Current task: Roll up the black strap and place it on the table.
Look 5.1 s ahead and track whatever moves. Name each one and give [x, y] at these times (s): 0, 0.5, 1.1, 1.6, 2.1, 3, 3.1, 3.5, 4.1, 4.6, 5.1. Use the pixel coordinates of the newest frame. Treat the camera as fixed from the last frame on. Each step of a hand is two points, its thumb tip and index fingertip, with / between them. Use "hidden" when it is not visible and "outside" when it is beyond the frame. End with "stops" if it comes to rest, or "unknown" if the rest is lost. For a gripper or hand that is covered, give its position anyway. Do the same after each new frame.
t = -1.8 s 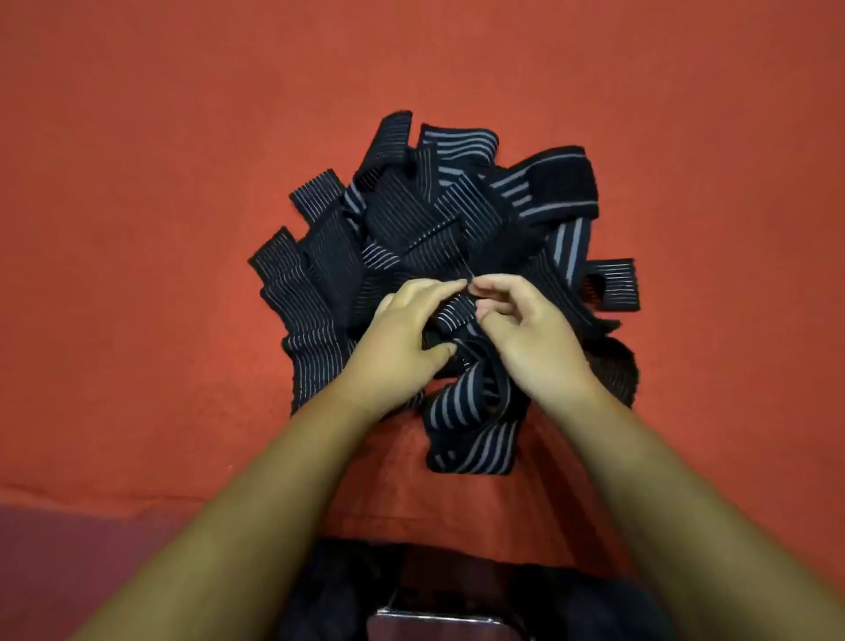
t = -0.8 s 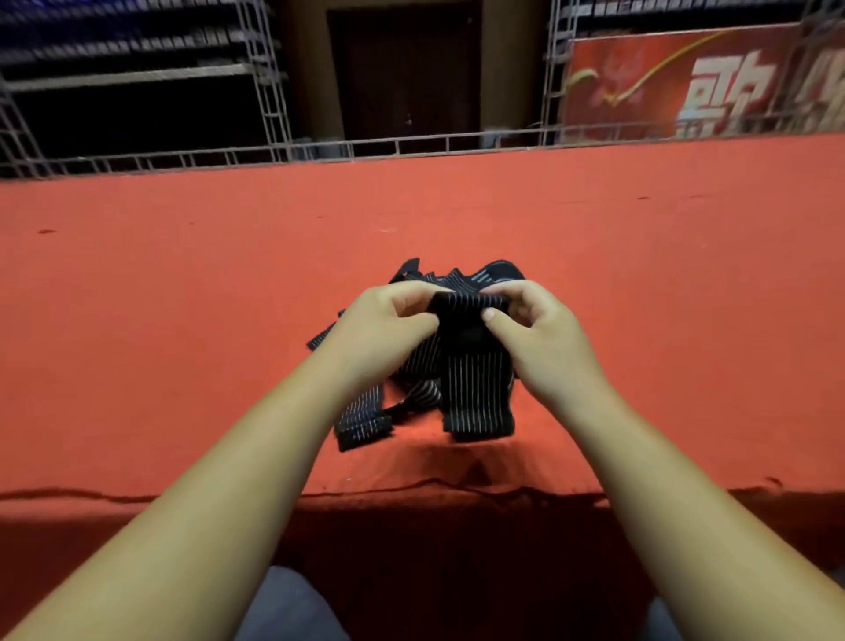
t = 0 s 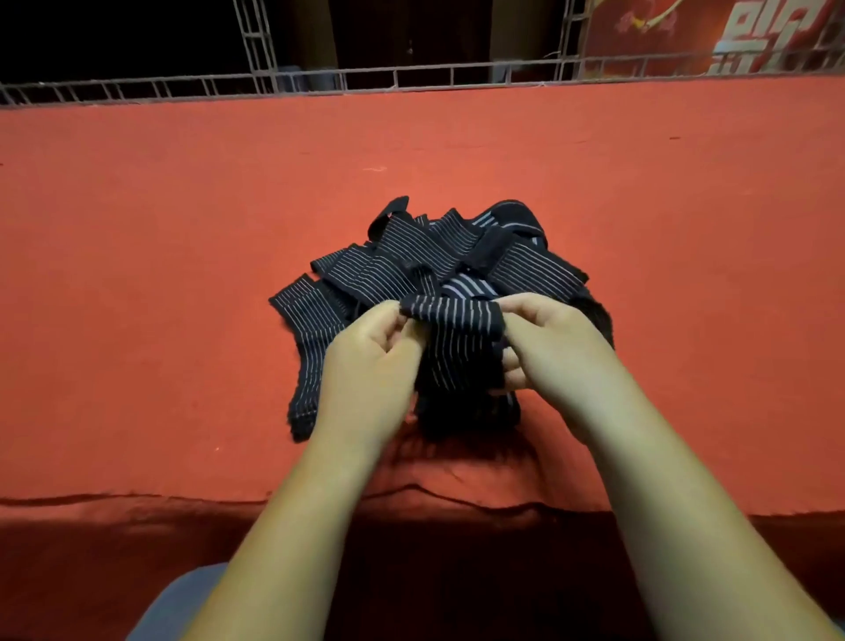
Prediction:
black strap with thin white stripes: [459, 346] [457, 374] [480, 405] [472, 426] [429, 437] [401, 473] [404, 461] [416, 424] [385, 325] hidden [393, 490]
left hand: [423, 322]/[427, 337] [434, 334]/[406, 380] [455, 356]/[459, 330] [413, 340]/[423, 349] [316, 389]/[309, 374] [314, 332]/[348, 335] [316, 329]/[353, 335] [339, 325]/[345, 329] [255, 74]/[305, 72] unknown
right hand: [493, 321]/[477, 320] [489, 323]/[477, 302] [485, 342]/[479, 330] [461, 341]/[454, 361] [410, 354]/[429, 380] [366, 408]/[355, 421] [379, 379]/[367, 391] [414, 335]/[386, 328] [425, 67]/[351, 84] unknown

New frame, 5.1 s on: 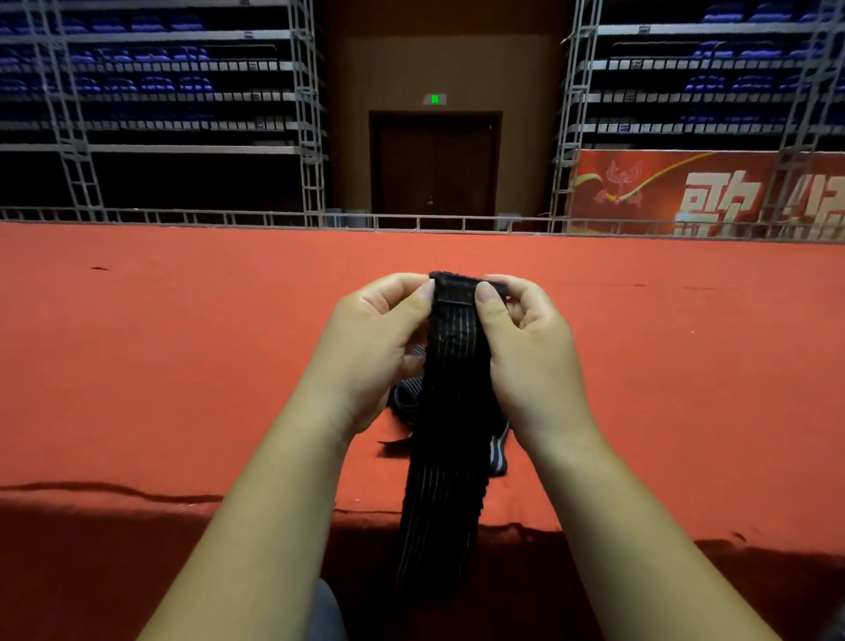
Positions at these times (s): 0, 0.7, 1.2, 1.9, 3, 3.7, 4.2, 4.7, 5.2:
black strap with thin white stripes: [452, 416] [460, 448] [452, 471] [459, 477] [462, 484] [465, 471] stops
left hand: [432, 290]/[450, 296] [435, 367]/[446, 368] [436, 393]/[441, 390] [448, 417]/[456, 412] [454, 430]/[455, 416] [453, 424]/[454, 413] [456, 414]/[453, 407] [456, 419]/[455, 416] [453, 434]/[450, 410]
right hand: [485, 287]/[485, 280] [470, 393]/[458, 404] [459, 415]/[454, 442] [470, 427]/[466, 416] [476, 430]/[473, 415] [491, 420]/[484, 408] [482, 430]/[481, 407] [480, 426]/[479, 417] [489, 418]/[475, 420]

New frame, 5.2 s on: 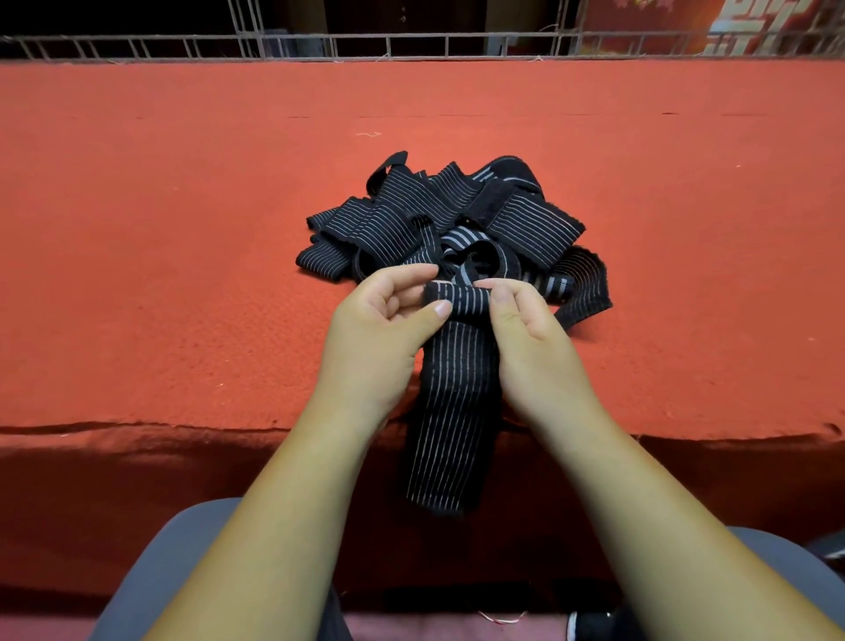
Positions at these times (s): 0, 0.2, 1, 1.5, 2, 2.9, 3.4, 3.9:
black strap with thin white stripes: [457, 367] [461, 368] [461, 366] [465, 362] [469, 361] [468, 347] [473, 332] [478, 323]
left hand: [441, 314]/[436, 278] [448, 315]/[445, 287] [451, 309]/[446, 282] [453, 325]/[454, 290] [454, 309]/[455, 286] [455, 332]/[451, 290] [447, 330]/[447, 289] [459, 329]/[457, 293]
right hand: [498, 288]/[475, 291] [500, 296]/[486, 295] [502, 300]/[478, 288] [496, 291]/[481, 283] [498, 303]/[486, 279] [510, 286]/[485, 278] [506, 291]/[488, 283] [506, 294]/[492, 279]

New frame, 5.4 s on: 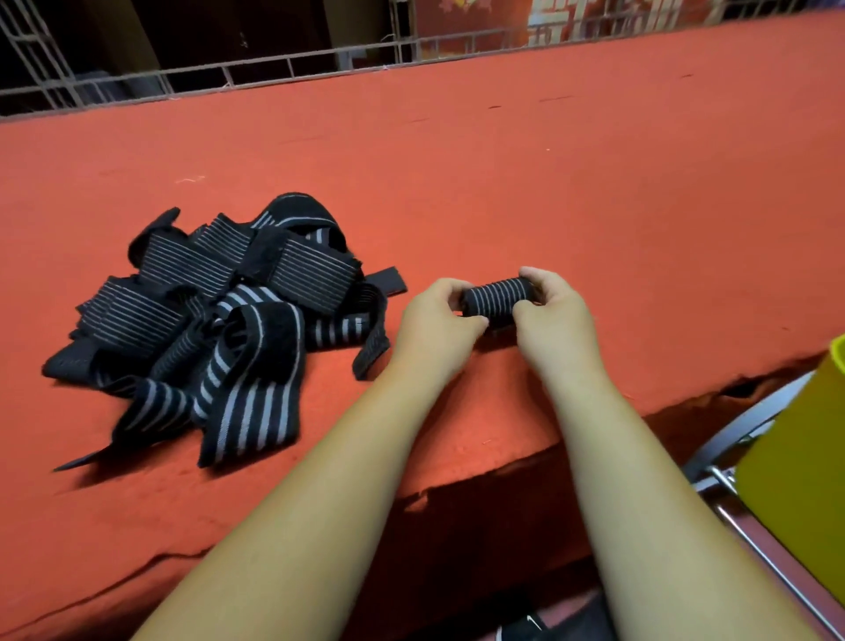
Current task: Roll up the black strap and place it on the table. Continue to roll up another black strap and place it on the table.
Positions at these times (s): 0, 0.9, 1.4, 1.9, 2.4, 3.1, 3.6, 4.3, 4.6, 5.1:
black strap with thin white stripes: [498, 300] [518, 313] stops
black strap with thin white stripes: [374, 324] [370, 311] [342, 319] [321, 376] [309, 394] [389, 434] [331, 444] [240, 551] [217, 523] [221, 472]
left hand: [477, 325]/[474, 294] [365, 342]/[362, 321] [338, 338]/[332, 318] [269, 364]/[275, 344] [257, 359]/[266, 342] [302, 395]/[332, 359] [297, 369]/[269, 347] [201, 416]/[187, 397] [137, 374]/[135, 379] [104, 378]/[137, 314]
right hand: [527, 312]/[520, 269] [472, 313]/[444, 286] [374, 358]/[344, 312] [338, 373]/[324, 381] [289, 379]/[278, 368] [371, 332]/[352, 337] [312, 341]/[284, 324] [181, 452]/[201, 468] [167, 397]/[191, 428] [198, 335]/[192, 348]

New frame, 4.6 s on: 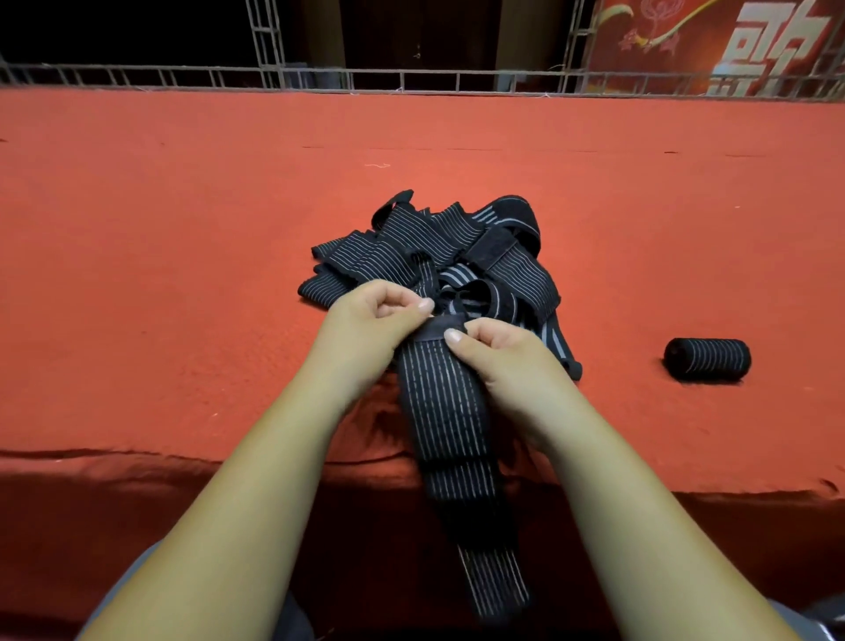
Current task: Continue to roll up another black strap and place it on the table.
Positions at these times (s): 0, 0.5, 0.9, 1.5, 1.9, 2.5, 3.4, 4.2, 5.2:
black strap with thin white stripes: [456, 443] [451, 405] [452, 406] [443, 393] [435, 408] [465, 411] [468, 427] [469, 418] [463, 417]
left hand: [422, 309]/[418, 312] [369, 306]/[396, 264] [385, 313]/[374, 266] [395, 304]/[386, 273] [368, 304]/[365, 294] [420, 359]/[394, 260] [374, 304]/[390, 251] [429, 286]/[439, 263] [422, 286]/[406, 272]
right hand: [445, 333]/[452, 362] [464, 292]/[454, 302] [465, 296]/[456, 304] [452, 278]/[433, 279] [437, 301]/[419, 312] [516, 292]/[515, 287] [514, 337]/[496, 360] [479, 313]/[477, 339] [481, 318]/[465, 324]

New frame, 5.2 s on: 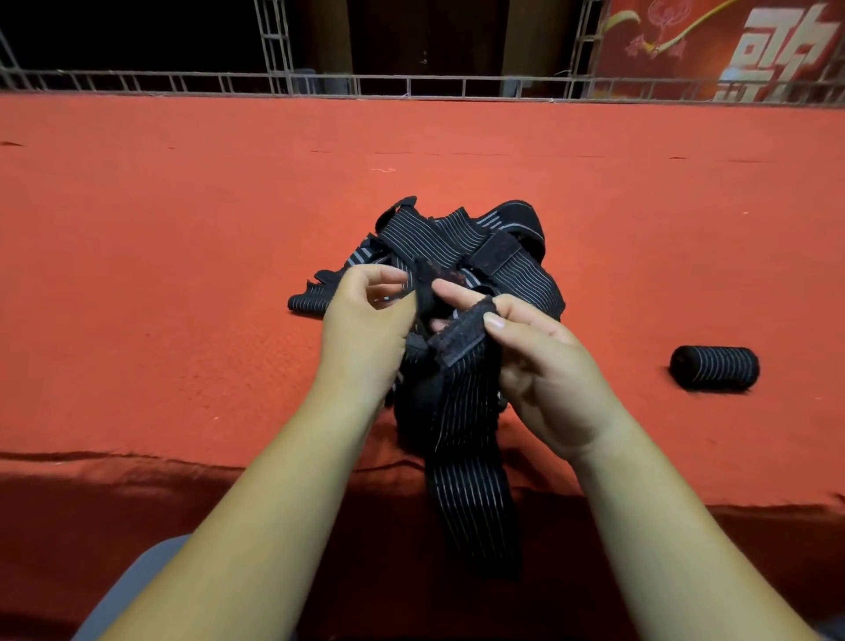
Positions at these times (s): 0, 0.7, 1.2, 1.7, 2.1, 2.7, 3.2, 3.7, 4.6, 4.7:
black strap with thin white stripes: [465, 426] [471, 400] [477, 404] [481, 408] [464, 364] [410, 253] [420, 342] [435, 417] [443, 427] [443, 429]
left hand: [425, 292]/[409, 278] [423, 278]/[447, 276] [449, 291]/[476, 281] [473, 305]/[483, 276] [461, 233]/[486, 214] outside outside/[397, 0] [396, 258]/[409, 257] [419, 331]/[428, 330] [418, 339]/[429, 332]
right hand: [484, 325]/[468, 332] [495, 293]/[472, 293] [507, 292]/[483, 291] [514, 290]/[494, 312] [516, 233]/[513, 249] outside/[432, 123] [379, 301]/[335, 327] [417, 382]/[395, 401] [468, 349]/[460, 338] [463, 347]/[455, 338]

